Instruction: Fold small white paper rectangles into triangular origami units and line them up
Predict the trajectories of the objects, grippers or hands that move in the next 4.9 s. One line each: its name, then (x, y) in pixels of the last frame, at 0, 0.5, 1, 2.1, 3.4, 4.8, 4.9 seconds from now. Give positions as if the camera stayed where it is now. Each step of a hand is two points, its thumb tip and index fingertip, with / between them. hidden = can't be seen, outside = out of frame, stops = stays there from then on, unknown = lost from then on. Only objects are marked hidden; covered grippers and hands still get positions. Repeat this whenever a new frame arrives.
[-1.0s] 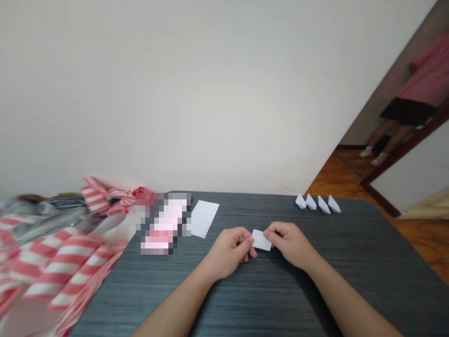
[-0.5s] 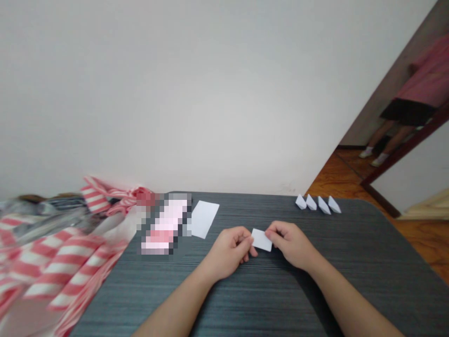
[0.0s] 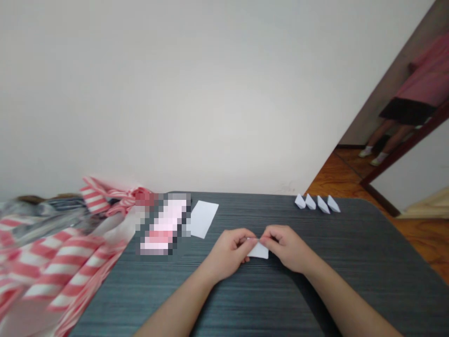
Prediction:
right hand: (261, 240)/(265, 249) (262, 239)/(264, 249) (263, 239)/(265, 249) (264, 237)/(268, 248) (265, 237)/(270, 247) (263, 237)/(267, 243) (262, 240)/(265, 237)

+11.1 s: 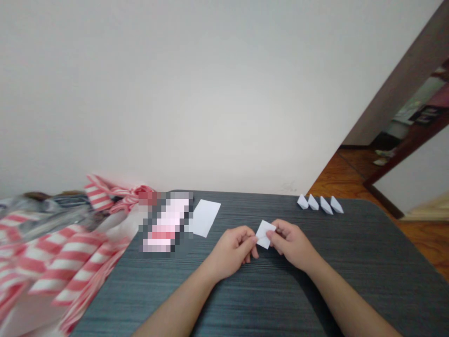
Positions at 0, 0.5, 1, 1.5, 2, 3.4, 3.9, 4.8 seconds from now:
small folded white paper: (265, 234) (264, 235) (263, 238) (263, 238) (263, 241) (263, 240) (263, 239) (258, 247)
left hand: (259, 237)/(256, 249) (258, 238)/(256, 253) (260, 241)/(257, 253) (259, 240)/(259, 254) (261, 243)/(260, 256) (209, 222)/(194, 210) (213, 223)/(203, 211) (253, 252)/(250, 258)
right hand: (266, 233)/(270, 240) (267, 234)/(270, 241) (264, 237)/(269, 244) (262, 241)/(266, 249) (260, 242)/(267, 252) (261, 243)/(266, 254) (261, 243)/(266, 255) (257, 248)/(263, 260)

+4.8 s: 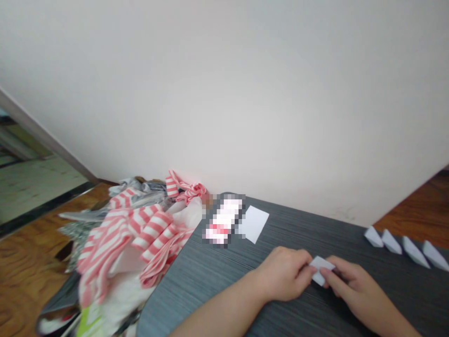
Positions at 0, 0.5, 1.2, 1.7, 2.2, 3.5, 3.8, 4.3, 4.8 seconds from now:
small folded white paper: (321, 270) (319, 267) (327, 261) (327, 261) (326, 260) (325, 259) (321, 256) (324, 259) (324, 265)
left hand: (316, 273)/(310, 278) (314, 269)/(310, 279) (321, 264)/(315, 279) (319, 261)/(314, 277) (317, 260)/(311, 277) (318, 258)/(310, 274) (315, 251)/(310, 271) (317, 253)/(310, 274) (319, 262)/(317, 276)
right hand: (319, 270)/(324, 288) (320, 268)/(325, 283) (328, 262)/(335, 279) (327, 263)/(333, 277) (329, 261)/(333, 276) (329, 259)/(336, 276) (335, 255)/(330, 258) (334, 263)/(327, 248) (331, 262)/(328, 261)

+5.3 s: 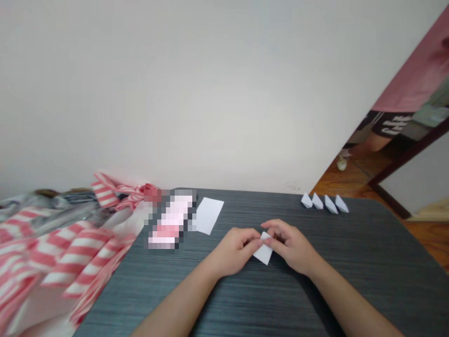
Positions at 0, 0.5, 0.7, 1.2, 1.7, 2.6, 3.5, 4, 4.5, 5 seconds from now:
small folded white paper: (265, 249) (264, 241) (263, 245) (260, 241) (257, 235) stops
left hand: (262, 241)/(261, 254) (260, 241)/(256, 253) (262, 241)/(259, 252) (261, 237)/(259, 245) (257, 230)/(255, 235) (261, 237)/(261, 242) stops
right hand: (265, 240)/(261, 231) (267, 236)/(265, 229) (266, 237)/(262, 233) (266, 238)/(259, 231) (266, 245)/(260, 238) (268, 237)/(267, 239) (268, 236)/(265, 239) (271, 232)/(269, 243) (271, 234)/(272, 245) (271, 236)/(269, 243)

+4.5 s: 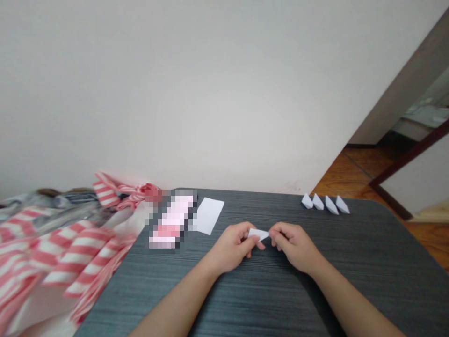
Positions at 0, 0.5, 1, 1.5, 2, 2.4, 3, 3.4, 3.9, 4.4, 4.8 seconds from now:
left hand: (261, 237)/(260, 242) (261, 237)/(261, 241) (261, 239)/(261, 244) (260, 239)/(262, 246) (261, 240)/(262, 246) (262, 245)/(263, 253) (260, 244)/(263, 253) (261, 242)/(262, 254) (262, 240)/(261, 252) stops

